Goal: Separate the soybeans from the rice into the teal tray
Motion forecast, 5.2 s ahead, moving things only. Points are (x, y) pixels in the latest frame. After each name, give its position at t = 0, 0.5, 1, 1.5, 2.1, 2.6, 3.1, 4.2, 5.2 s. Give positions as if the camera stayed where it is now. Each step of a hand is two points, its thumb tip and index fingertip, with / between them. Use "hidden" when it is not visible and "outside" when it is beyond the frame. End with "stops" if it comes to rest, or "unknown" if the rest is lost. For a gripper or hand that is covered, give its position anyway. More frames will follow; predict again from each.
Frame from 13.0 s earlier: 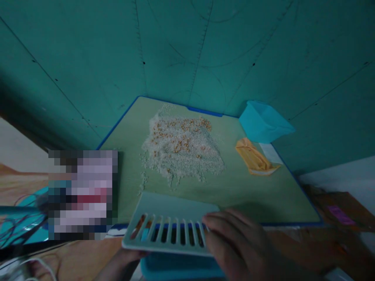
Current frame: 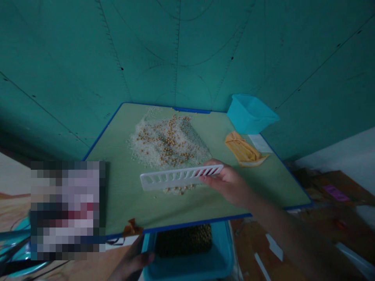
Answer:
white slotted plastic scraper: (180, 177) (184, 179) (183, 188) (185, 197) (187, 209) (196, 230) (240, 167) (243, 187) (236, 211)
left hand: (147, 250)/(155, 229) (149, 249)/(157, 228) (151, 249)/(160, 227) (151, 250)/(160, 224) (150, 250)/(158, 228) (152, 252)/(160, 228) (153, 247)/(161, 223) (160, 244)/(167, 216) (158, 247)/(163, 225)
right hand: (200, 178)/(199, 176) (203, 181)/(203, 177) (202, 190)/(202, 187) (203, 197)/(204, 196) (206, 207)/(205, 208) (218, 222)/(212, 223) (254, 173)/(252, 163) (257, 192)/(252, 183) (252, 213)/(250, 210)

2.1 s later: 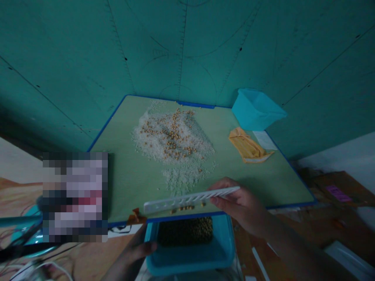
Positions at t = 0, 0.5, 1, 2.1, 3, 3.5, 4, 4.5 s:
white slotted plastic scraper: (190, 201) (198, 221) (244, 162) (246, 182) (239, 205) (206, 248) (188, 219) (178, 176)
left hand: (153, 238)/(160, 218) (155, 241)/(162, 219) (155, 236)/(163, 214) (163, 233)/(169, 207) (160, 235)/(165, 215) unknown
right hand: (209, 199)/(208, 200) (221, 214)/(214, 215) (258, 168)/(256, 158) (260, 187)/(255, 179) (255, 207)/(252, 204) (243, 241)/(234, 239) (212, 220)/(200, 212) (197, 177)/(186, 178)

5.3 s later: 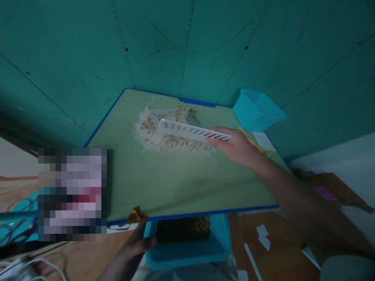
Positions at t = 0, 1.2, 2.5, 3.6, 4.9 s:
white slotted plastic scraper: (193, 132) (187, 161) (193, 169) (194, 184) (200, 195)
left hand: (153, 236)/(160, 217) (152, 237)/(161, 213) (150, 240)/(157, 219) (147, 238)/(153, 219) (145, 238)/(149, 223)
right hand: (207, 139)/(200, 135) (205, 165)/(197, 164) (210, 176)/(202, 175) (212, 192)/(207, 191) (220, 205)/(210, 195)

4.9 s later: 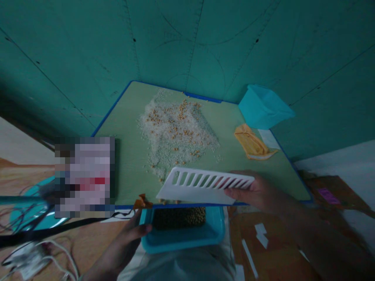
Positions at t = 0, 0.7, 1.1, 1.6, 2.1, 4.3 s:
white slotted plastic scraper: (203, 186) (202, 188) (217, 165) (210, 170) (197, 169) (186, 194)
left hand: (149, 224)/(152, 211) (149, 222)/(153, 210) (148, 222)/(153, 209) (146, 221)/(149, 208) (147, 221)/(152, 202) (143, 223)/(143, 218)
right hand: (222, 195)/(213, 186) (222, 196)/(212, 189) (232, 174)/(224, 170) (227, 179)/(219, 175) (213, 178)/(204, 172) (213, 200)/(197, 195)

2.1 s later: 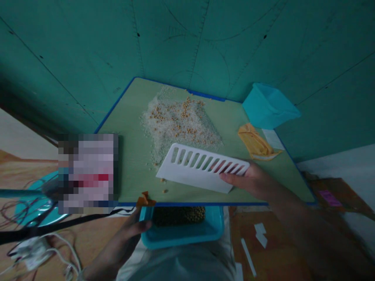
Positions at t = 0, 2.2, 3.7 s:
white slotted plastic scraper: (200, 168) (189, 193) (210, 141)
left hand: (149, 219)/(154, 200) (146, 221)/(146, 215) (147, 222)/(150, 208)
right hand: (217, 178)/(208, 171) (217, 200)/(201, 194) (224, 149)/(219, 145)

